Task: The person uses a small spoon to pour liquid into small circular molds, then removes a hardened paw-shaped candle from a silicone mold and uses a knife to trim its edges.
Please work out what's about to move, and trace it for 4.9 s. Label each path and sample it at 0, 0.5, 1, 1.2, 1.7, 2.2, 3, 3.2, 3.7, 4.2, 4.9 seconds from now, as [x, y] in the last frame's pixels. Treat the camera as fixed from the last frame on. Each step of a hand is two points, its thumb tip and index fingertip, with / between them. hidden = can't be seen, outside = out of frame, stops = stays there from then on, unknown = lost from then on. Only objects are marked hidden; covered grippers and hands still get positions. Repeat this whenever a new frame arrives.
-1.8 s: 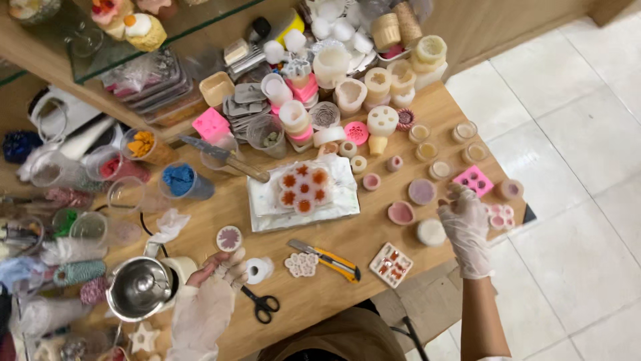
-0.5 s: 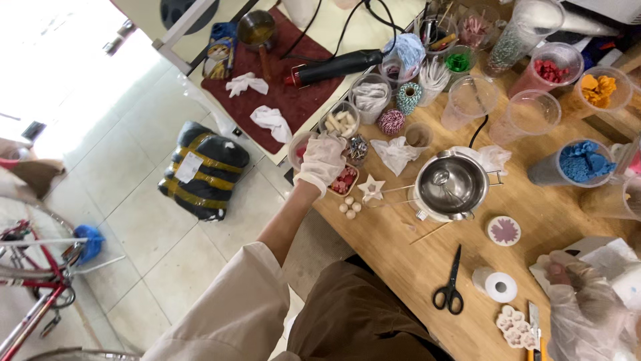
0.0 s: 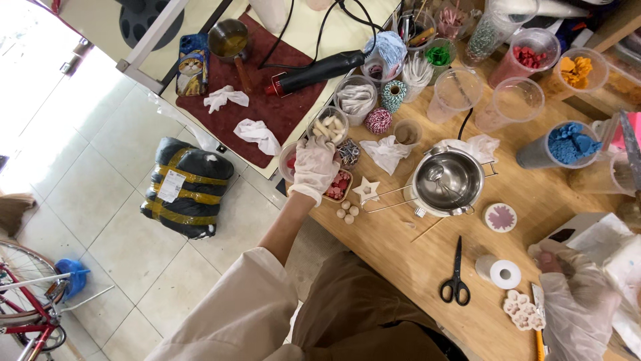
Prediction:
short wick with metal tab: hidden hidden [623, 289] outside outside outside outside outside outside outside outside
left hand: [335, 161]/[328, 151] [338, 153]/[335, 145] [555, 267]/[547, 263] outside outside outside outside outside outside outside outside
right hand: [544, 254]/[546, 250] [532, 253]/[535, 243] [570, 285]/[577, 264] outside outside outside outside outside outside outside outside

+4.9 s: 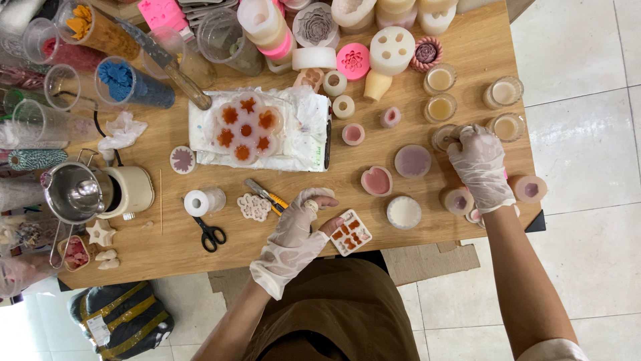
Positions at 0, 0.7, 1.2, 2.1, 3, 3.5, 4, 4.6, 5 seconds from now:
short wick with metal tab: hidden hidden hidden hidden [7, 260] [164, 245] [357, 181] [511, 130] [511, 132]
left hand: [342, 222]/[332, 203] [287, 223]/[273, 210] [63, 279]/[59, 272] [48, 239]/[38, 232] [7, 273]/[15, 257] [164, 259]/[172, 243] [318, 236]/[312, 207] [311, 207]/[306, 194] [308, 206]/[303, 193]
right hand: [455, 143]/[457, 136] [376, 182]/[373, 169] [159, 233]/[164, 219] [59, 265]/[67, 251] [12, 274]/[36, 267] [178, 253]/[179, 245] [419, 215]/[413, 197] [516, 135]/[514, 135] [512, 134]/[516, 136]

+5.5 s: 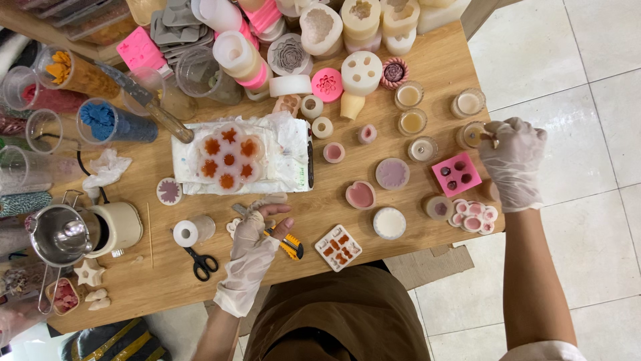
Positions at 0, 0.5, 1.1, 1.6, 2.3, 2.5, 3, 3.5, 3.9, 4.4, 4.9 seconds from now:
left hand: [293, 222]/[289, 211] [294, 218]/[291, 209] [292, 223]/[288, 214] [294, 223]/[290, 213] [293, 224]/[289, 215] [294, 225]/[289, 214] [294, 224]/[290, 214] [297, 223]/[292, 212] [282, 227]/[278, 216] [139, 303]/[124, 289] [32, 345]/[30, 334]
right hand: [485, 135]/[487, 133] [488, 140]/[489, 137] [488, 133]/[487, 132] [483, 133]/[486, 134] [480, 132]/[487, 136] [480, 133]/[488, 136] [490, 134]/[493, 139] [497, 155]/[489, 164] [367, 198]/[367, 184] [217, 229]/[218, 221] [113, 285]/[113, 275]

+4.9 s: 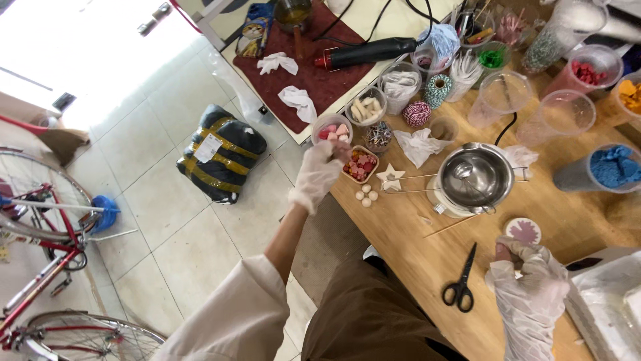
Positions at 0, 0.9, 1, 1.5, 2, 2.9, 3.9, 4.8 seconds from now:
short wick with metal tab: hidden hidden hidden hidden [591, 309] outside outside outside
left hand: [339, 158]/[349, 150] [371, 131]/[371, 128] [370, 124]/[374, 121] [413, 154]/[413, 156] [581, 301]/[574, 300] outside outside outside
right hand: [499, 252]/[506, 245] [479, 223]/[485, 220] [477, 225]/[484, 217] [470, 213]/[473, 206] [606, 337]/[606, 327] outside outside outside

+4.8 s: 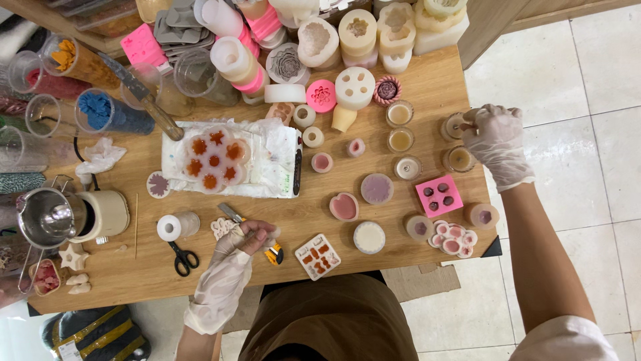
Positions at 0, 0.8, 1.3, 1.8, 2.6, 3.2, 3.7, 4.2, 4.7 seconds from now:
short wick with metal tab: [459, 126] hidden hidden hidden hidden hidden hidden [472, 137] [472, 137]
short wick with metal tab: hidden hidden hidden hidden hidden hidden outside [239, 189] [423, 119]
left hand: [260, 233]/[272, 231] [172, 283]/[183, 258] [67, 313]/[62, 300] [5, 297]/[5, 297] [39, 272]/[42, 272] outside [4, 286]/outside [201, 248]/[194, 235] [261, 221]/[258, 217]
right hand: [468, 127]/[466, 122] [283, 204]/[283, 197] [123, 260]/[134, 250] [63, 277]/[66, 267] [52, 281]/[60, 276] [9, 297]/[18, 287] [30, 284]/[37, 273] [260, 227]/[263, 228] [438, 118]/[434, 119]

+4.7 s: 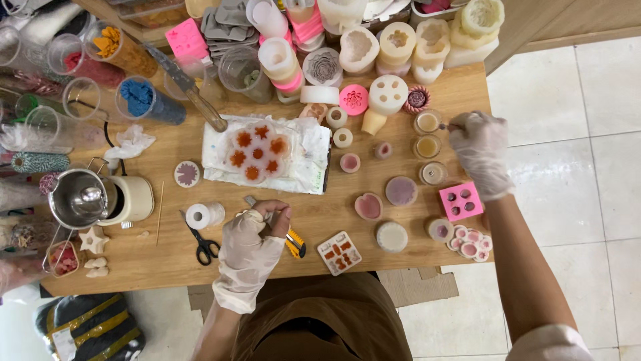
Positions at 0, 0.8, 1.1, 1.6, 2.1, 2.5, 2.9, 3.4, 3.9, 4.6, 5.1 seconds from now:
short wick with metal tab: [443, 126] [431, 131] [432, 130] [433, 130] [434, 130] [434, 129] [429, 130] [429, 130] hidden hidden hidden
left hand: [288, 214]/[285, 210] [283, 212]/[279, 207] [282, 212]/[278, 207] [283, 210]/[277, 206] [282, 211]/[276, 206] [282, 212]/[275, 206] [281, 214]/[275, 210] [255, 226]/[251, 224] [65, 285]/[66, 280] [8, 275]/[4, 273] [37, 257]/[33, 257]
right hand: [457, 127]/[453, 128] [438, 134]/[435, 132] [439, 134]/[437, 132] [442, 131]/[438, 131] [443, 130]/[440, 130] [443, 130]/[443, 130] [467, 117]/[462, 117] [400, 178]/[397, 168] [265, 198]/[265, 191] [114, 244]/[117, 234] [123, 241]/[128, 231]

